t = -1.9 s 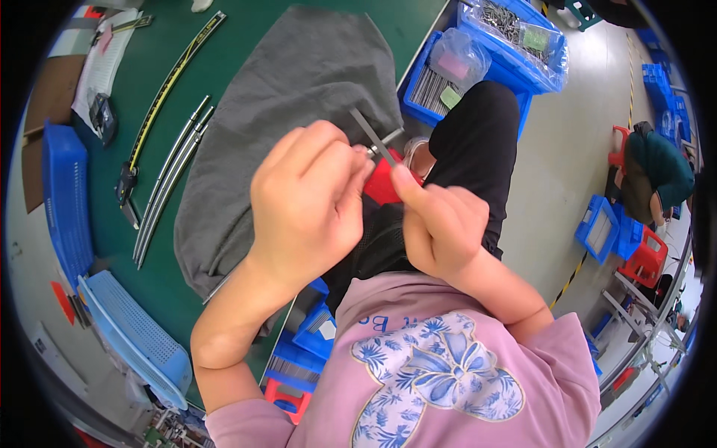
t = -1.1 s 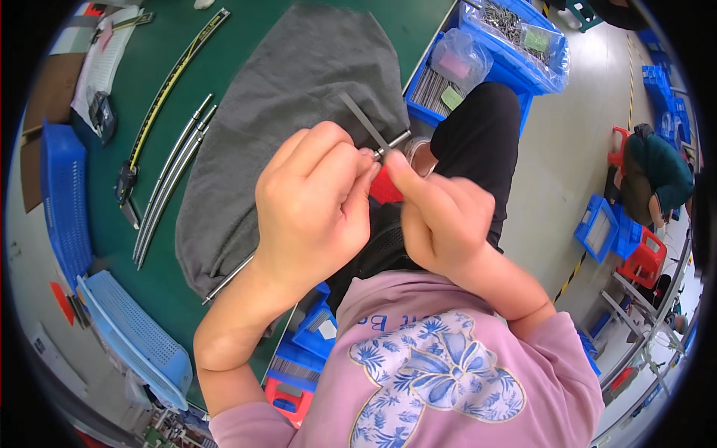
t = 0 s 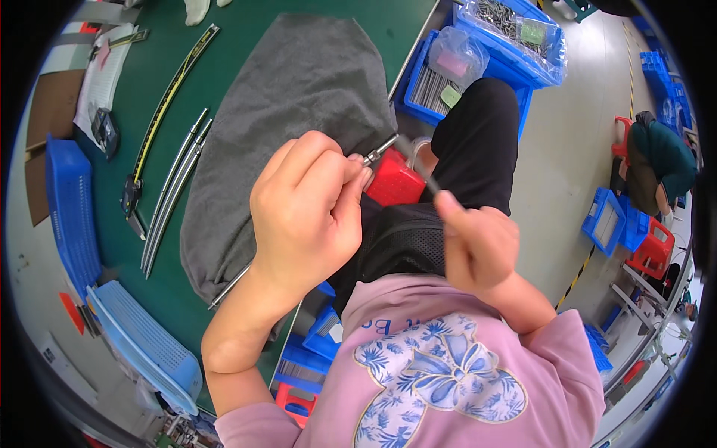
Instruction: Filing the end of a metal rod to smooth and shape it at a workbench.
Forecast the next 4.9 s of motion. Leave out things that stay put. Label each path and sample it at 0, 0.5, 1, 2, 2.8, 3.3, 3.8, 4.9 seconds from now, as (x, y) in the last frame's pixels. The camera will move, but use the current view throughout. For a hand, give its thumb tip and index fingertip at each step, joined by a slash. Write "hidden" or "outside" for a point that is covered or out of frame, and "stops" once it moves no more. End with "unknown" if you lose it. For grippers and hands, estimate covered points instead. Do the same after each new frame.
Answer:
long steel rod: (301, 218) (305, 215) (303, 217) (305, 262) (292, 270) (291, 262) (291, 218) (292, 212)
flat metal file: (420, 168) (407, 129) (406, 124) (501, 142) (499, 150) (488, 142) (432, 97) (370, 130)
right hand: (451, 218)/(437, 189) (387, 154)/(402, 141) (400, 153)/(408, 145) (452, 211)/(445, 199) (453, 221)/(450, 210) (450, 213)/(447, 203) (412, 149)/(405, 145) (394, 182)/(386, 178)

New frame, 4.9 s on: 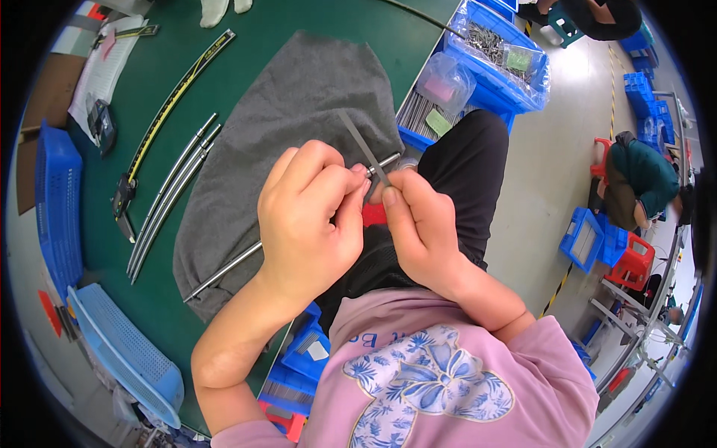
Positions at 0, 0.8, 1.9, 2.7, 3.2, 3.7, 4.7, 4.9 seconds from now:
flat metal file: (365, 149) (372, 165) (383, 183) (361, 146) (370, 146) (381, 157) (388, 169) (386, 167)
right hand: (386, 200)/(379, 196) (390, 206)/(388, 204) (395, 219)/(382, 234) (379, 204)/(374, 215) (374, 193)/(368, 201) (376, 191)/(374, 199) (395, 206)/(396, 219) (401, 208)/(401, 225)

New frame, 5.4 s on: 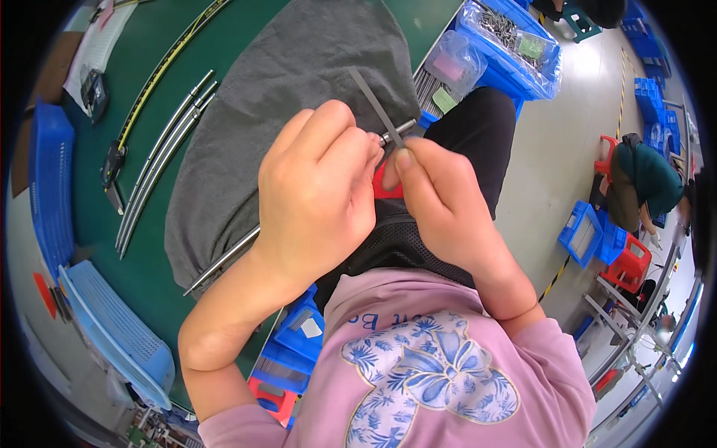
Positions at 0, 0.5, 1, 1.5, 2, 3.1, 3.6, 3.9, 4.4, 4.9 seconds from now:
flat metal file: (378, 109) (414, 156) (411, 140) (393, 141) (388, 133) (384, 128) (390, 132) (370, 114) (384, 133) (381, 137)
right hand: (400, 164)/(394, 186) (437, 199)/(424, 219) (426, 189)/(407, 202) (416, 186)/(400, 170) (424, 190)/(412, 164) (418, 194)/(401, 153) (435, 191)/(420, 170) (419, 181)/(400, 152) (418, 190)/(402, 162) (403, 186)/(397, 164)

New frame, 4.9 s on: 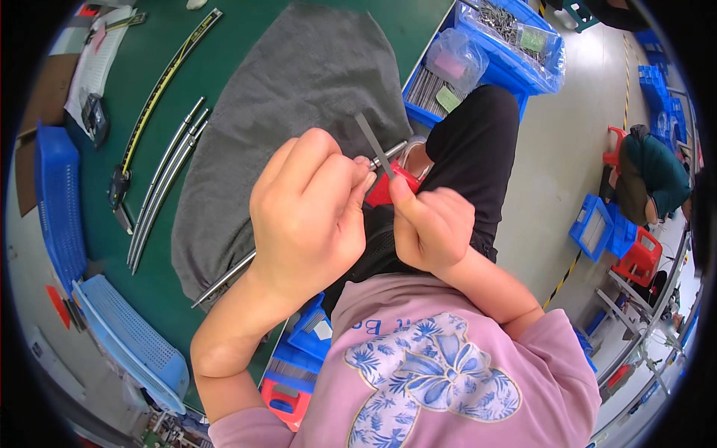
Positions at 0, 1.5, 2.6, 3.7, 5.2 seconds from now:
flat metal file: (376, 147) (399, 145) (396, 139) (391, 149) (382, 145)
left hand: (356, 178)/(350, 179) (361, 167)/(359, 165) unknown
right hand: (403, 195)/(393, 175) (425, 206)/(417, 182) (438, 203)/(424, 180) (431, 208)/(417, 184) (423, 211)/(400, 173)

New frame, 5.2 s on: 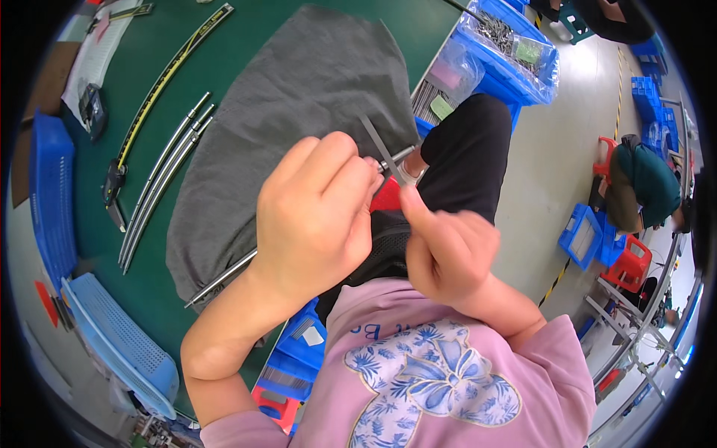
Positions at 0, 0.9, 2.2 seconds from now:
flat metal file: (383, 151) (388, 167) (370, 135)
right hand: (421, 217)/(401, 179) (423, 233)/(406, 197) (403, 203)/(390, 174)

